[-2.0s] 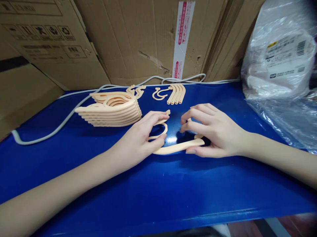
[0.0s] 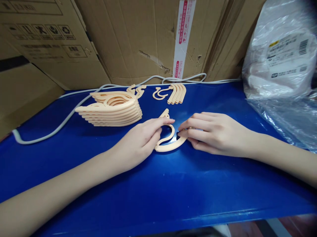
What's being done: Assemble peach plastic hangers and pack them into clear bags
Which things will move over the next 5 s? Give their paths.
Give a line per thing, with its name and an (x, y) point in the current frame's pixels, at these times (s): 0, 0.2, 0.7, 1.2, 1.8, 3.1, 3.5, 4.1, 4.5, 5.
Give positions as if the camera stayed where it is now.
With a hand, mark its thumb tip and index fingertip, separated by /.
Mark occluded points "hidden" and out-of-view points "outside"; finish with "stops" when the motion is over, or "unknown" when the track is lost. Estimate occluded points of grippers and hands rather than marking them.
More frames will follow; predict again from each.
peach folding hanger: (169, 136) (172, 134) (176, 137) (177, 137) (179, 146) (171, 132) (176, 125) (103, 90) (106, 93) (107, 94)
left hand: (162, 129)/(175, 123) (153, 129)/(174, 122) (158, 130)/(174, 123) (161, 132)/(175, 123) (178, 168)/(178, 126) (176, 150)/(172, 112) (174, 138)/(176, 102) (107, 101)/(104, 70) (108, 106)/(108, 76) (109, 107)/(109, 78)
right hand: (188, 138)/(184, 138) (190, 129)/(187, 130) (190, 128)/(187, 129) (189, 131)/(184, 131) (191, 137)/(181, 145) (186, 132)/(199, 135) (202, 97)/(194, 127) (184, 134)/(174, 122) stops

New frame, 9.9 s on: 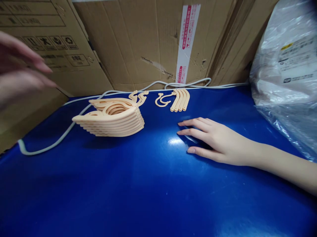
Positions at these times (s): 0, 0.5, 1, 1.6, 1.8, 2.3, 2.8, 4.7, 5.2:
long peach hanger arm: (188, 99) (188, 99) (188, 99) (198, 100) (213, 107) (195, 133) (181, 149) (192, 159) (192, 159)
long peach hanger arm: (184, 99) (184, 99) (184, 99) (198, 98) (214, 104) (198, 129) (182, 145) (188, 152) (188, 152)
right hand: (188, 151)/(178, 136) (190, 148)/(179, 137) (185, 126)/(183, 109) (203, 109)/(204, 109) (216, 111)/(216, 109) (204, 135)/(198, 132) (189, 157)/(180, 150) (196, 146)/(193, 145) (197, 148)/(193, 146)

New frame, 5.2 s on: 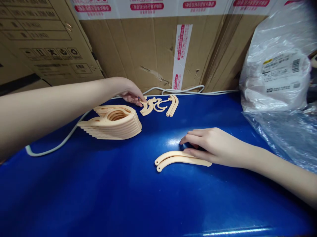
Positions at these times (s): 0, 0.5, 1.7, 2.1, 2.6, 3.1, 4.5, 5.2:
pair of short peach hanger parts: hidden hidden (176, 132) (168, 131) (168, 130) (168, 130) (170, 138) (170, 138)
pair of short peach hanger parts: (147, 106) (154, 107) stops
peach hanger hook: (158, 107) (158, 107) (158, 107) (158, 107) (158, 107) (160, 106) (189, 117) (193, 127)
right hand: (185, 151)/(183, 149) (185, 149)/(183, 146) (190, 130)/(188, 126) (181, 134)/(177, 126) (178, 132)/(175, 129) (161, 100)/(162, 101) (187, 129)/(193, 130) (189, 137)/(194, 136)

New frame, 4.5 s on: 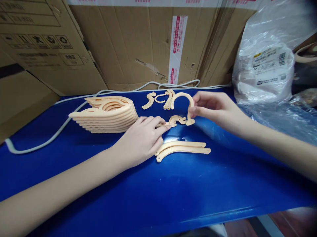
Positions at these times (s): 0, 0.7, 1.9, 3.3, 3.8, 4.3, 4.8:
long peach hanger arm: (183, 149) (184, 148) (189, 152) (159, 135) (156, 140) (159, 140) (160, 140)
peach hanger hook: (187, 102) (191, 114) (190, 117) (182, 112) (182, 113) (187, 110) (185, 110)
left hand: (162, 134)/(171, 128) (167, 151)/(159, 151) (168, 135)/(165, 136) (162, 135)/(152, 148) (165, 143)/(155, 148) (162, 143)/(165, 144) (165, 144)/(171, 137)
right hand: (186, 111)/(193, 113) (189, 121)/(193, 121) (188, 128)/(191, 123) (179, 120)/(180, 114) (180, 122)/(181, 115) (184, 118)/(187, 113) (182, 118)/(182, 110)

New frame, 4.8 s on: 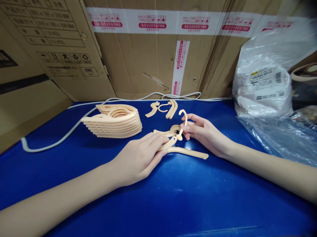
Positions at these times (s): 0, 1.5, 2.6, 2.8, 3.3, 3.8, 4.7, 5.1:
long peach hanger arm: (161, 147) (162, 151) (163, 146) (163, 146) (166, 153) (161, 142) (162, 143) (161, 146)
peach hanger hook: (185, 121) (184, 126) (186, 124) (186, 123) (185, 129) (193, 117) (187, 122) (186, 123)
left hand: (165, 151)/(171, 146) (162, 150)/(171, 142) (160, 148)/(172, 142) (159, 147)/(171, 142) (170, 158)/(183, 143) (164, 147)/(171, 137) stops
right hand: (181, 128)/(182, 120) (181, 134)/(180, 124) (181, 131)/(183, 124) (181, 130)/(184, 123) (179, 138)/(180, 125) (188, 124)/(186, 108) (183, 130)/(182, 120) (182, 131)/(181, 120)

